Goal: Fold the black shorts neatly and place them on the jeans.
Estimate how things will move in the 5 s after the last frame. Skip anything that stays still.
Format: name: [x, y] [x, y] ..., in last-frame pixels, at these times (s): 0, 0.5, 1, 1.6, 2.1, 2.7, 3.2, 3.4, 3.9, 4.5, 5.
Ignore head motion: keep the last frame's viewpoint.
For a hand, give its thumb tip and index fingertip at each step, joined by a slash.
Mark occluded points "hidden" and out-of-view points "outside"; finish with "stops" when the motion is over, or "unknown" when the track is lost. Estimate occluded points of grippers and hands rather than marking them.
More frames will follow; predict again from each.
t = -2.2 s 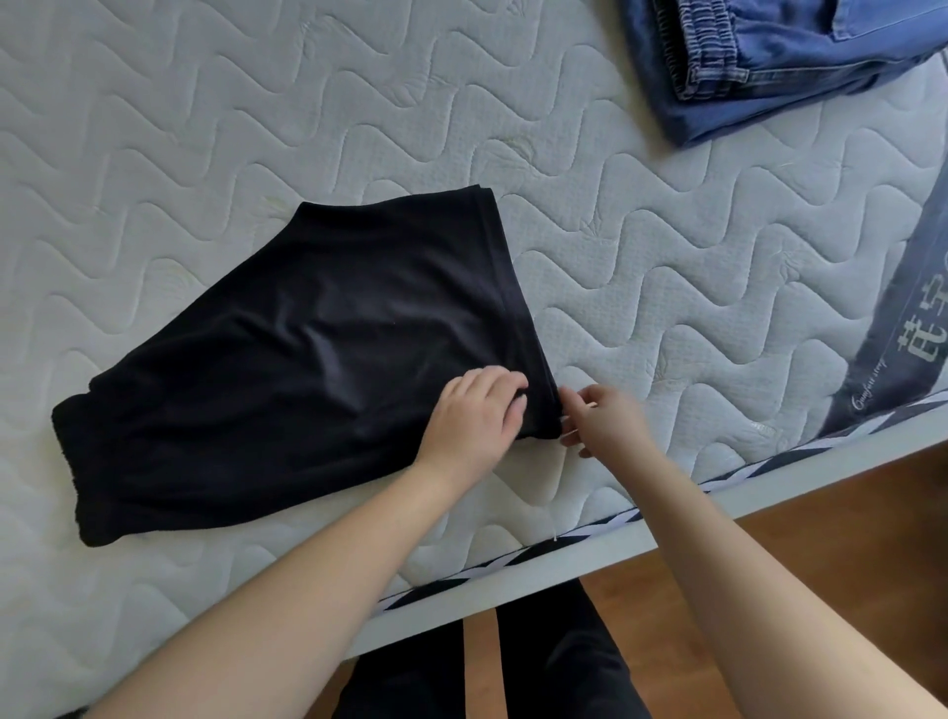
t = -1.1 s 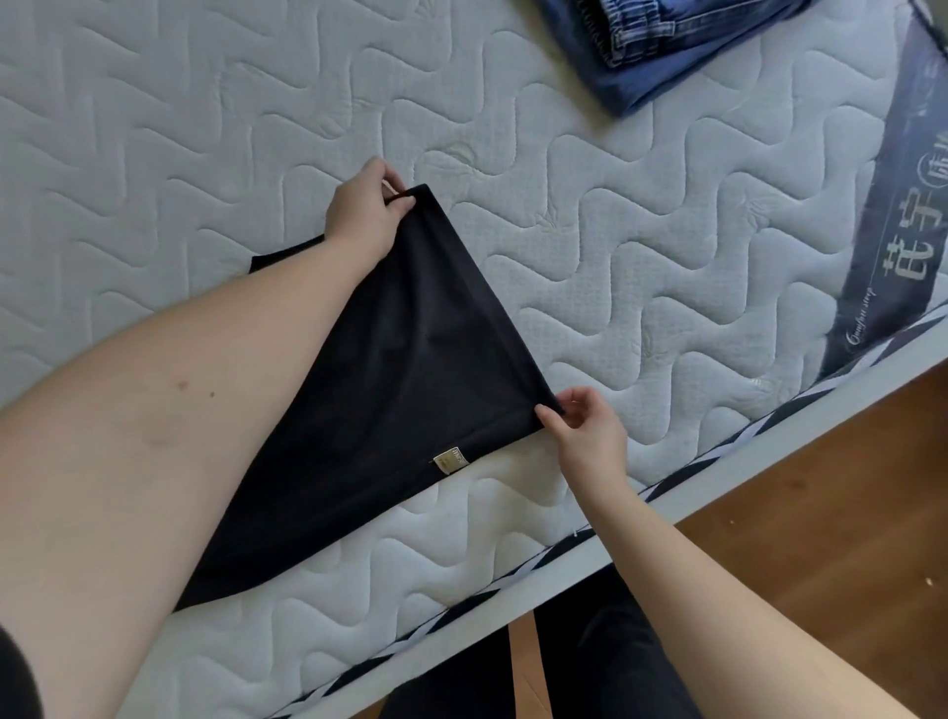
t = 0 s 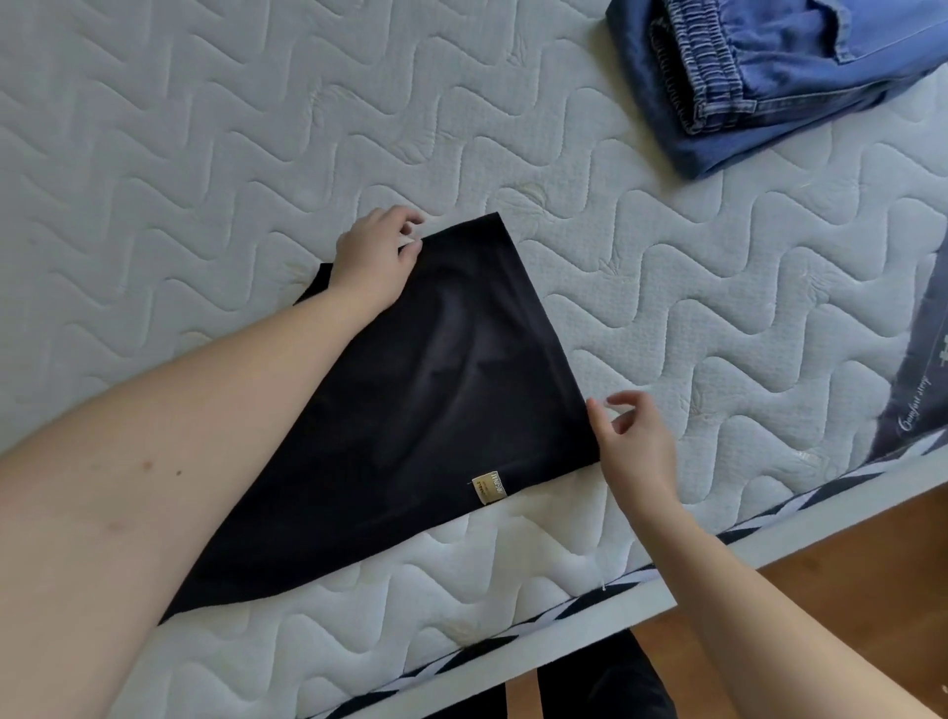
black shorts: [400, 415] [370, 423] [366, 433] [398, 463] [305, 465] [309, 470] [306, 467] [305, 466] [380, 457] [353, 460] [331, 480]
left hand: [413, 240]/[415, 219] [335, 278]/[323, 272] [341, 299]/[342, 281] [371, 440]/[381, 421] [409, 429]/[400, 407] [409, 440]/[398, 424] [408, 435]/[399, 424] [401, 427]/[393, 424] [362, 415]/[328, 368] [229, 432]/[206, 405] [231, 434]/[218, 425]
right hand: [593, 398]/[605, 401] [457, 286]/[470, 250] [452, 268]/[451, 253] [531, 367]/[510, 350] [517, 349]/[527, 341] [530, 345]/[536, 337] [536, 336]/[551, 359] [529, 347]/[555, 331] [440, 370]/[448, 316] [399, 366]/[402, 310] [324, 421]/[306, 379]

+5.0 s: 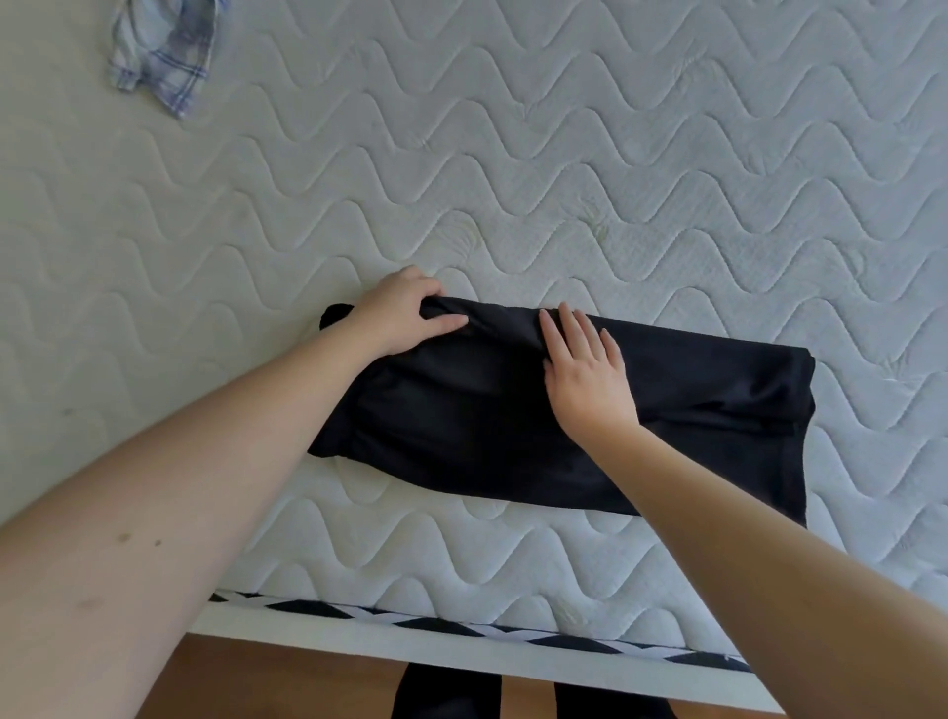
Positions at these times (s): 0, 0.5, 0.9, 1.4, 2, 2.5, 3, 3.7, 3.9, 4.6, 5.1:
black shorts: [518, 415] [531, 410] [546, 427] [546, 427] [530, 392] [525, 390] [525, 386] [522, 388] [524, 388] [508, 382] [509, 396]
left hand: [460, 324]/[444, 309] [389, 305]/[405, 289] [400, 330]/[468, 318] [610, 390]/[631, 351] [656, 429]/[685, 388] [637, 380]/[654, 355] [630, 370]/[648, 355] [588, 406]/[664, 372] [582, 403]/[675, 383] [591, 413]/[660, 393] [631, 395]/[639, 336]
right hand: [549, 360]/[551, 312] [554, 393]/[566, 344] [628, 402]/[643, 355] [788, 407]/[805, 382] [790, 392]/[788, 390] [777, 394]/[793, 395] [772, 401]/[787, 393] [786, 409]/[782, 411] [800, 394]/[786, 404] [790, 373]/[802, 376] [758, 388]/[782, 401]

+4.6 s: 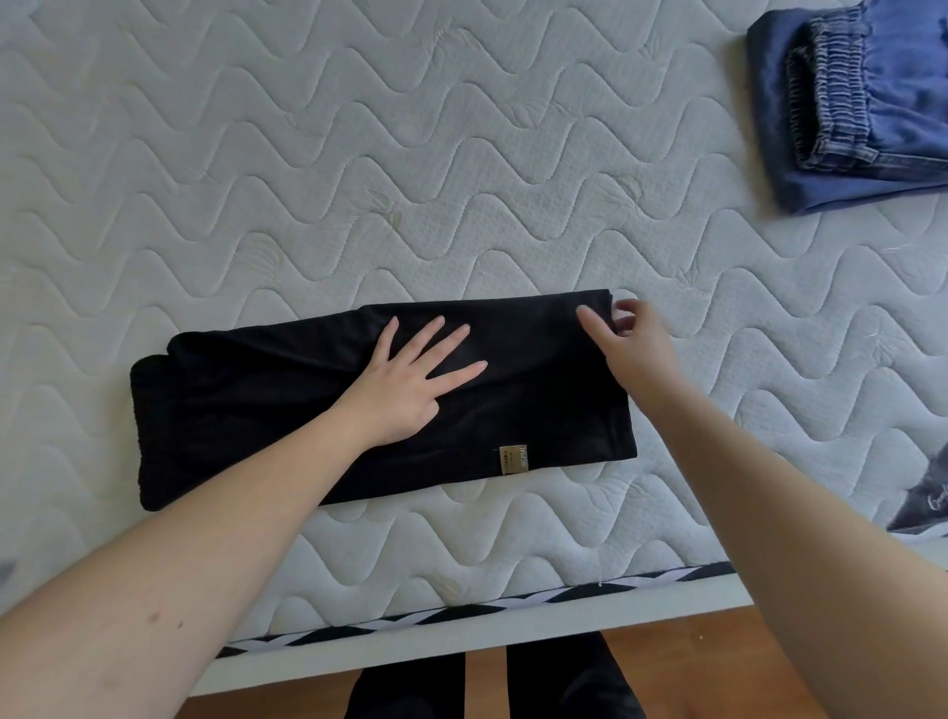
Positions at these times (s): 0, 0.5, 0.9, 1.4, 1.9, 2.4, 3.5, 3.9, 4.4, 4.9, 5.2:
black shorts: [333, 385] [348, 397] [440, 406] [354, 423] [269, 423] [279, 443] [287, 423] [286, 427] [292, 428] [297, 426] [288, 428]
left hand: [428, 393]/[481, 357] [459, 366]/[448, 308] [432, 379]/[408, 327] [344, 363]/[369, 334] [151, 398]/[210, 377] [155, 462]/[151, 426] [229, 333]/[244, 306] [230, 344]/[202, 345] [233, 373]/[249, 358] [229, 373]/[207, 339] [203, 381]/[175, 366]
right hand: [582, 308]/[612, 306] [568, 328]/[605, 333] [569, 325]/[585, 326] [393, 356]/[390, 331] [164, 372]/[173, 347] [128, 393]/[141, 388] [307, 351]/[327, 315] [342, 331]/[347, 317] [339, 319]/[355, 318] [331, 317]/[357, 304] [323, 338]/[341, 329]

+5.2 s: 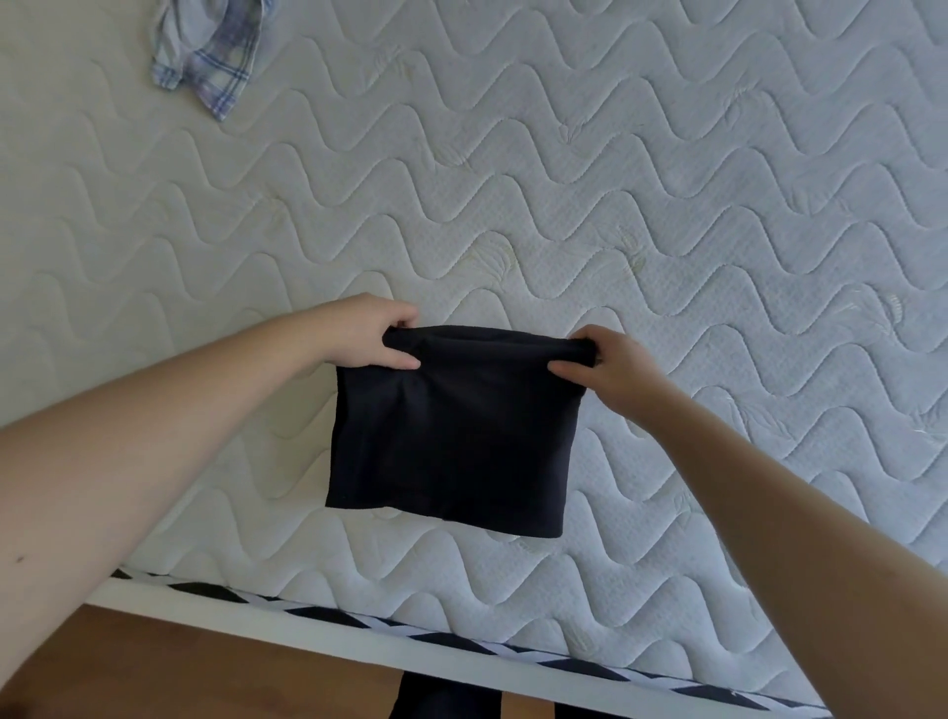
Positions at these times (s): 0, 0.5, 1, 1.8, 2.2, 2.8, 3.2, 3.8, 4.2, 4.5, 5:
black shorts: [456, 426] [586, 291] [565, 376] [573, 377] [701, 446] hidden hidden hidden hidden hidden hidden
left hand: [420, 366]/[401, 344] [451, 303]/[491, 273] [477, 453]/[508, 422] [509, 365]/[494, 336] [601, 397]/[580, 345] unknown
right hand: [550, 364]/[565, 359] [728, 342]/[727, 307] [659, 491]/[651, 454] [658, 372]/[670, 363] [853, 433]/[864, 426] unknown

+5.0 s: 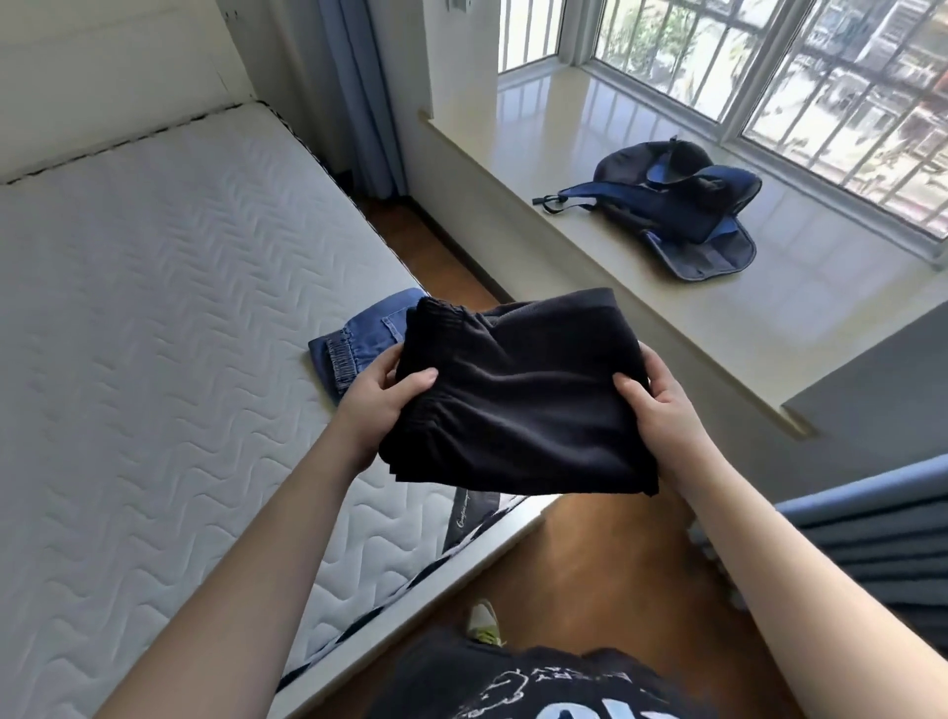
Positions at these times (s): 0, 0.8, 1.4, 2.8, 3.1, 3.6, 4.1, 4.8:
black shorts: [523, 396] [538, 304] [466, 299] [396, 347] [397, 346] [399, 348] [392, 336] [392, 336]
left hand: [435, 371]/[433, 347] [478, 300]/[458, 283] [407, 305]/[388, 295] [362, 339]/[345, 362] [360, 344]/[348, 350] [346, 324]/[335, 337] [376, 321]/[365, 311] [384, 341]/[370, 326]
right hand: [615, 375]/[613, 338] [594, 259]/[585, 233] [514, 252]/[500, 231] [434, 320]/[438, 319] [439, 329]/[445, 328] [407, 292]/[412, 292] [404, 305]/[399, 288] [407, 317]/[403, 298]

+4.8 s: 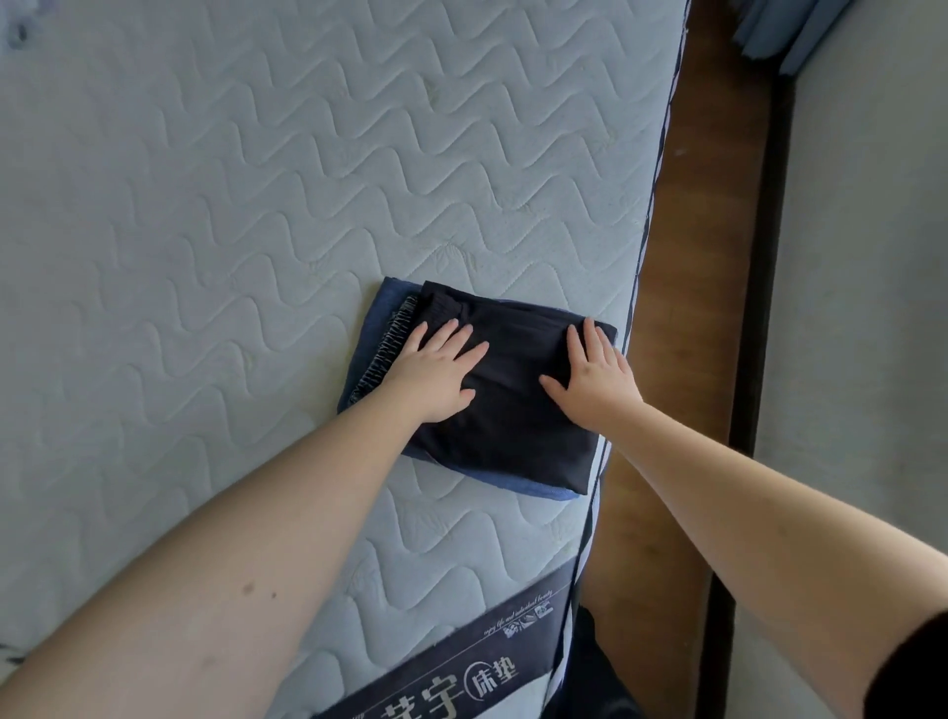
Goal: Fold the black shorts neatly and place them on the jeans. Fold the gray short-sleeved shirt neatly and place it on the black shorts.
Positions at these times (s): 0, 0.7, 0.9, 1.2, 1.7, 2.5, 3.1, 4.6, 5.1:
left hand: [472, 383]/[479, 333] outside unknown
right hand: [545, 372]/[576, 324] outside unknown

